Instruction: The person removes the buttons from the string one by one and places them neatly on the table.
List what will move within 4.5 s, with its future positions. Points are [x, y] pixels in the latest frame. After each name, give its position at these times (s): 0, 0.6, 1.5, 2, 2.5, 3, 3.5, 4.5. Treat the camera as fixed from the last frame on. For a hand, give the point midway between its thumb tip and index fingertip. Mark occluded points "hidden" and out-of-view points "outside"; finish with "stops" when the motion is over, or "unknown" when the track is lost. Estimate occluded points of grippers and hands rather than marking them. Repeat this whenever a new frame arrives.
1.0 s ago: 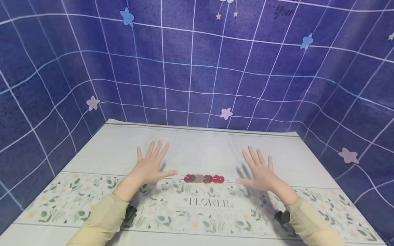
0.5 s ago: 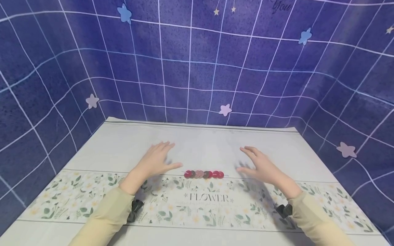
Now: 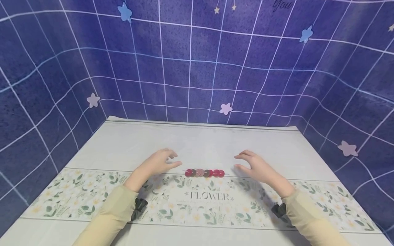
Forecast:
left hand: [175, 159] [179, 166] [182, 173] stops
right hand: [231, 161] [223, 166] [216, 171] [214, 175] [213, 176] [214, 176] [215, 175] [218, 174]

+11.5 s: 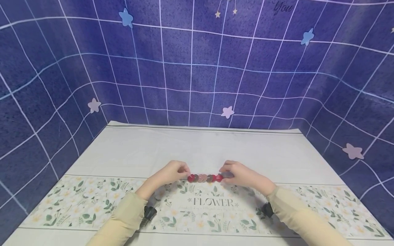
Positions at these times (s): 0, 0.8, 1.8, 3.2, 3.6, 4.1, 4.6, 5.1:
red button: [219, 178] [219, 178] [220, 177] [226, 176] [227, 175] [228, 175] [230, 175] [231, 176]
right hand: [217, 177] [213, 180] [214, 179] [220, 178] [221, 178] [222, 177] [224, 178] [226, 177]

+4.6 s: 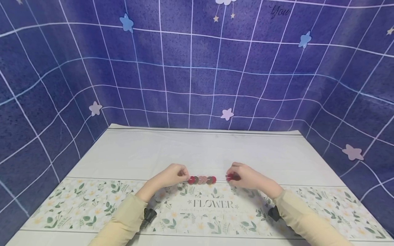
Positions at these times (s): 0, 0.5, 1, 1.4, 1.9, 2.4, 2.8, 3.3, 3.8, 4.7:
right hand: [224, 179] [226, 179] [228, 177] [230, 177] [232, 177] [236, 177] [237, 178] stops

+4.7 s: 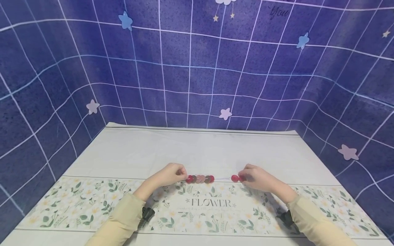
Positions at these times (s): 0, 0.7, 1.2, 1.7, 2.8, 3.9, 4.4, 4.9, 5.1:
right hand: [237, 179] [236, 174] [230, 171] [225, 172] [213, 174] [206, 180] stops

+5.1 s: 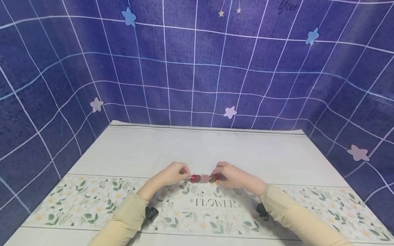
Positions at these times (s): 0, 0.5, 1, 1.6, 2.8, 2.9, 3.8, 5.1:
red button: [217, 177] [218, 177] [220, 177] [222, 177] [227, 176] [228, 176] [231, 176] [236, 176]
right hand: [209, 179] [211, 179] [213, 179] [216, 179] [221, 179] [221, 179] [225, 178] [230, 177]

